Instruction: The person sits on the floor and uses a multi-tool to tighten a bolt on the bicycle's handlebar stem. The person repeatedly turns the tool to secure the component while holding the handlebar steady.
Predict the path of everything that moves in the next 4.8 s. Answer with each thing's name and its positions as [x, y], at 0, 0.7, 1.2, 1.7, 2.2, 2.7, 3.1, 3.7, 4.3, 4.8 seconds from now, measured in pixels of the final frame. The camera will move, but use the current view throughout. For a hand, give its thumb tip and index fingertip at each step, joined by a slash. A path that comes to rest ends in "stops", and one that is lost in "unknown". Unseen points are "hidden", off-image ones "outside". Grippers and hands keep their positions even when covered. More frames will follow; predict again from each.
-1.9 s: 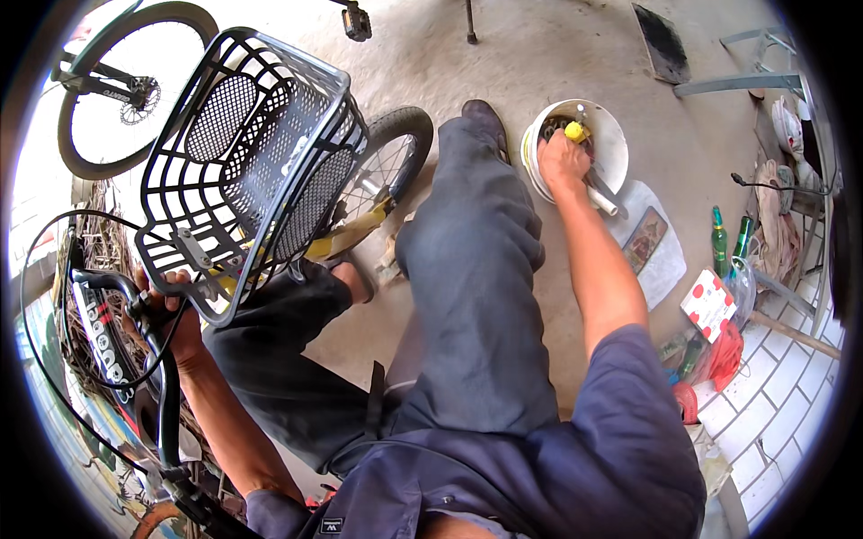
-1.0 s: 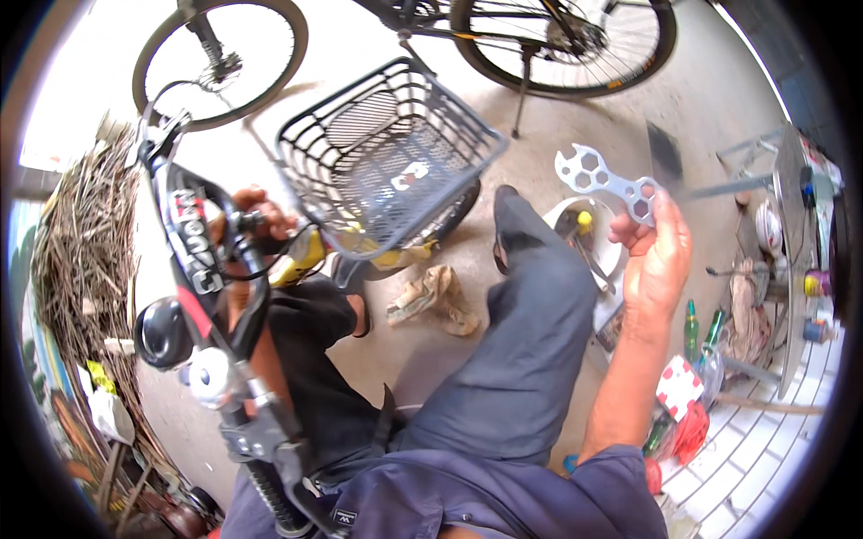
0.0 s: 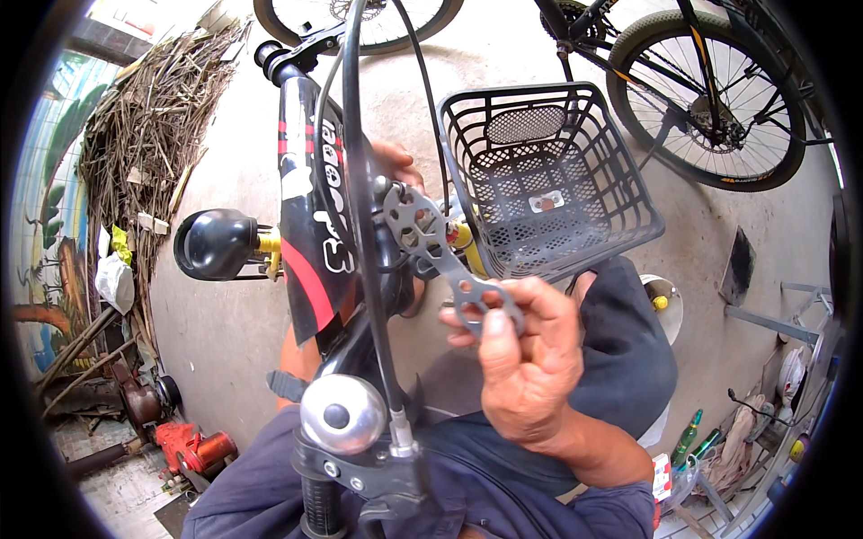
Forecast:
flat silver multi-hole wrench: [449, 267] [441, 249] [444, 224] [465, 202] [471, 194] [448, 182] [448, 194] [462, 195] [467, 192] [453, 164]
yellow child's bicycle with black handlebar and basket: [384, 216] [383, 215] [381, 213] [390, 211] [395, 209] [389, 209] [386, 210] [389, 210] [401, 205] [398, 210]
left hand: [342, 164]/[404, 155] [353, 165]/[416, 160] [354, 168]/[423, 140] [353, 168]/[412, 142] [350, 168]/[410, 142] [352, 168]/[408, 147] [351, 165]/[407, 148] [364, 166]/[412, 156] [392, 162]/[425, 152] [371, 171]/[410, 155]
right hand: [485, 321]/[502, 276] [441, 294]/[442, 269] [453, 272]/[466, 221] [506, 218]/[507, 179] [522, 181]/[506, 162] [502, 164]/[491, 151] [505, 197]/[498, 164] [488, 211]/[491, 176] [518, 177]/[511, 167] [492, 116]/[485, 119]

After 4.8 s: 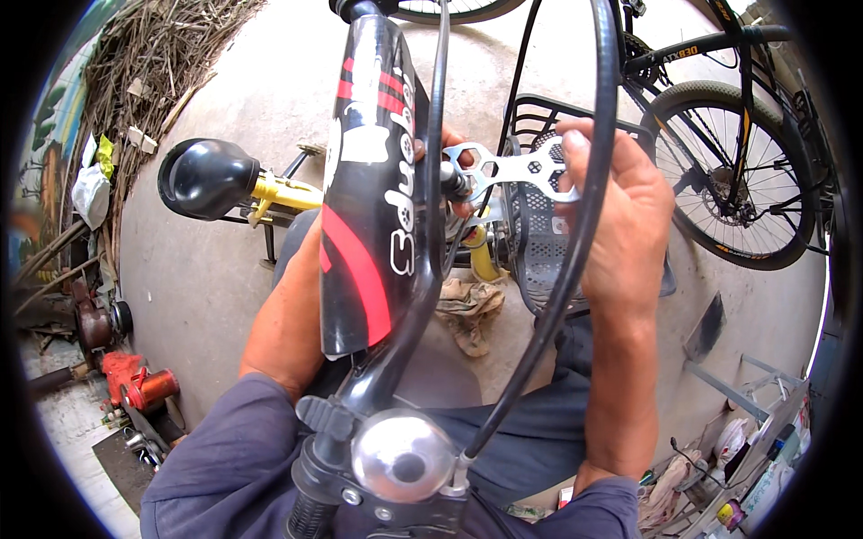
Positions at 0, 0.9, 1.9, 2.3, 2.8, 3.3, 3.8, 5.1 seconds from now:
flat silver multi-hole wrench: [512, 168] [514, 179] [507, 152] [519, 178] [512, 204] [523, 188] [519, 169] [512, 151]
left hand: [424, 149]/[461, 142] [432, 130]/[472, 144] [432, 137]/[477, 142] [414, 135]/[478, 136] [439, 137]/[477, 126] [433, 142]/[486, 136] [433, 140]/[486, 141] [436, 144]/[480, 145]
right hand: [572, 136]/[558, 134] [577, 156]/[564, 152] [559, 86]/[543, 94] [588, 148]/[572, 141] [553, 234]/[547, 202] [585, 177]/[575, 156] [574, 130]/[552, 131] [555, 103]/[531, 109]

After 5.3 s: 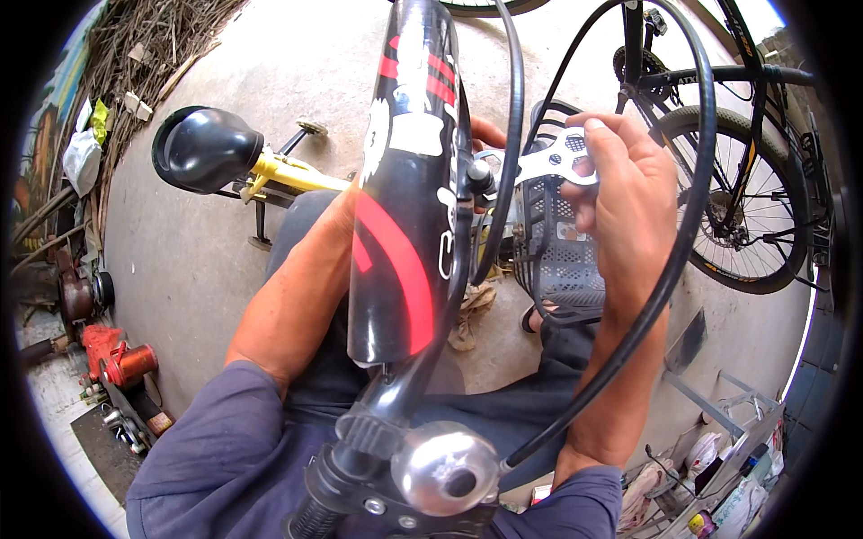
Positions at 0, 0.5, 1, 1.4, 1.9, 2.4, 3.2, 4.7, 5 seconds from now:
flat silver multi-hole wrench: [539, 163] [549, 183] [531, 213] [533, 215] [523, 226] [504, 233] [506, 232] [514, 229] [540, 212]
left hand: [460, 134]/[502, 142] [460, 125]/[493, 120] [464, 128]/[495, 120] [446, 115]/[490, 116] [453, 119]/[502, 118] [458, 130]/[495, 116] [449, 112]/[489, 117] [438, 99]/[482, 124] [442, 106]/[490, 132]
right hand: [594, 123]/[569, 127] [595, 169]/[581, 153] [539, 244]/[551, 200] [556, 239]/[551, 211] [538, 263]/[534, 228] [507, 292]/[520, 229] [502, 299]/[529, 238] [516, 306]/[546, 245] [597, 257]/[602, 219]

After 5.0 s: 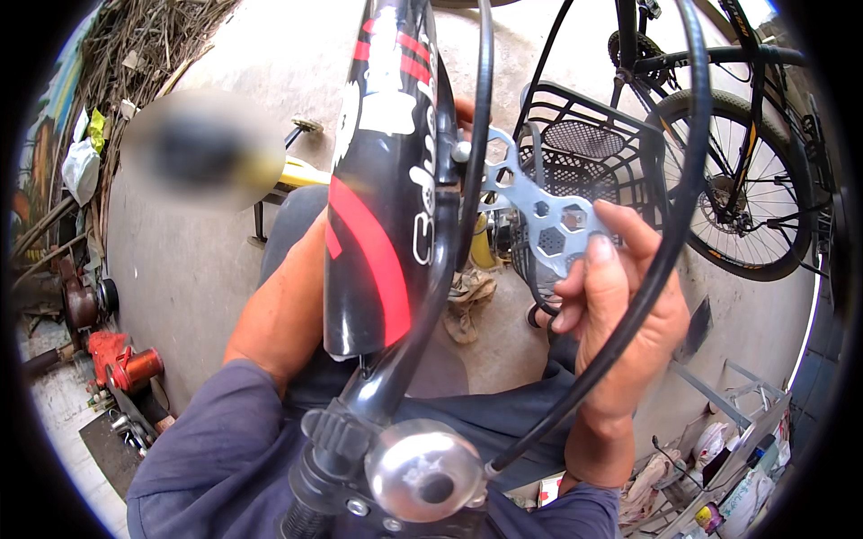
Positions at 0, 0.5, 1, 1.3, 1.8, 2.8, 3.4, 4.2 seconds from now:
flat silver multi-hole wrench: [530, 199] [531, 198] [547, 205] [580, 196] [576, 185] [539, 181] [535, 180] [512, 211]
left hand: [423, 95]/[478, 121] [440, 116]/[480, 134] [418, 91]/[486, 136] [453, 106]/[508, 144] [450, 146]/[505, 124] [433, 90]/[485, 121] [432, 107]/[478, 123] [408, 102]/[471, 114]
right hand: [591, 245]/[597, 205] [589, 246]/[609, 211] [607, 255]/[620, 219] [640, 271]/[665, 242] [605, 260]/[616, 241] [600, 228]/[618, 186] [603, 222]/[601, 197] [536, 288]/[569, 221]

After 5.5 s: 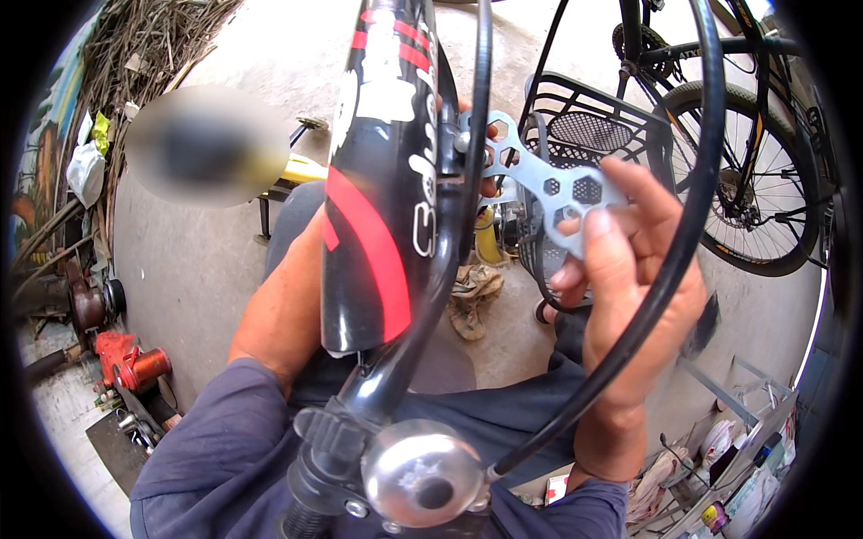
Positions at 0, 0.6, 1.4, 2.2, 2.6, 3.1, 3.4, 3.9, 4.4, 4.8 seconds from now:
flat silver multi-hole wrench: [537, 175] [530, 190] [537, 152] [526, 193] [538, 161] [535, 185] [513, 174] [533, 160] [515, 192] [537, 189]
yellow child's bicycle with black handlebar and basket: [450, 164] [455, 167] [450, 165] [443, 167] [451, 165] [446, 168] [383, 155] [369, 134] [390, 155] [450, 180]
left hand: [416, 93]/[473, 110] [436, 93]/[480, 115] [408, 88]/[462, 124] [396, 89]/[447, 112] [423, 93]/[471, 117] [409, 90]/[458, 121] [370, 86]/[423, 112] [353, 89]/[409, 112] [379, 87]/[423, 135] [419, 95]/[474, 142]
right hand: [598, 214]/[608, 158] [563, 230]/[576, 175] [605, 153]/[597, 120] [558, 245]/[576, 187] [594, 167]/[594, 128] [573, 210]/[571, 173] [516, 237]/[538, 187] [560, 174]/[556, 154] [524, 252]/[544, 205] [576, 225]/[579, 180]

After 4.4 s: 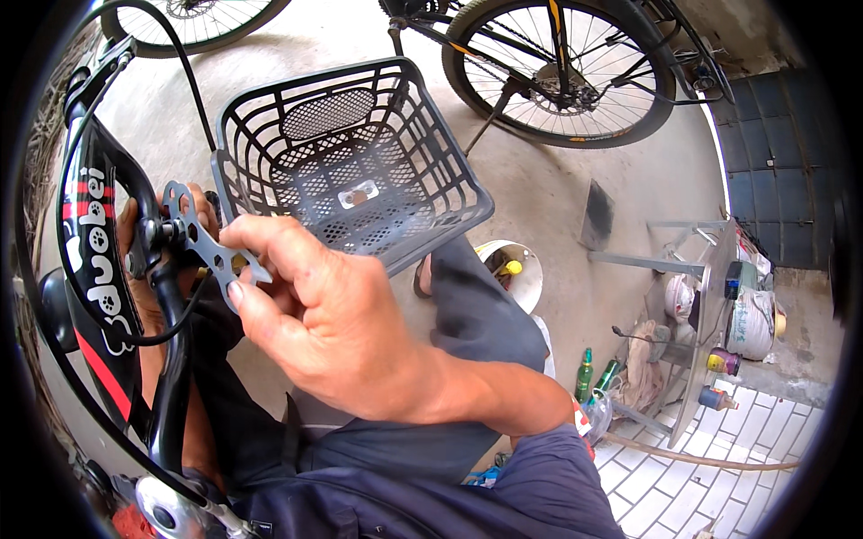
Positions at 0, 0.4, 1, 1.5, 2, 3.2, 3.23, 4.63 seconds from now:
flat silver multi-hole wrench: [209, 247] [249, 221] [214, 240] [211, 229] [212, 219] [216, 204] [215, 207] [197, 222]
yellow child's bicycle with black handlebar and basket: [156, 253] [212, 244] [190, 246] [190, 246] [188, 246] [186, 249] [186, 248] [157, 258]
left hand: [125, 202]/[171, 221] [158, 187]/[215, 199] [138, 183]/[200, 195] [131, 185]/[198, 196] [126, 189]/[196, 196] [135, 185]/[205, 202] [136, 184]/[205, 201] [116, 199]/[180, 196]
right hand: [249, 292]/[244, 239] [292, 234]/[285, 186] [257, 268]/[254, 207] [263, 233]/[255, 185] [251, 191]/[244, 165] [253, 153]/[253, 142] [252, 165]/[253, 146] [213, 231]/[215, 210]

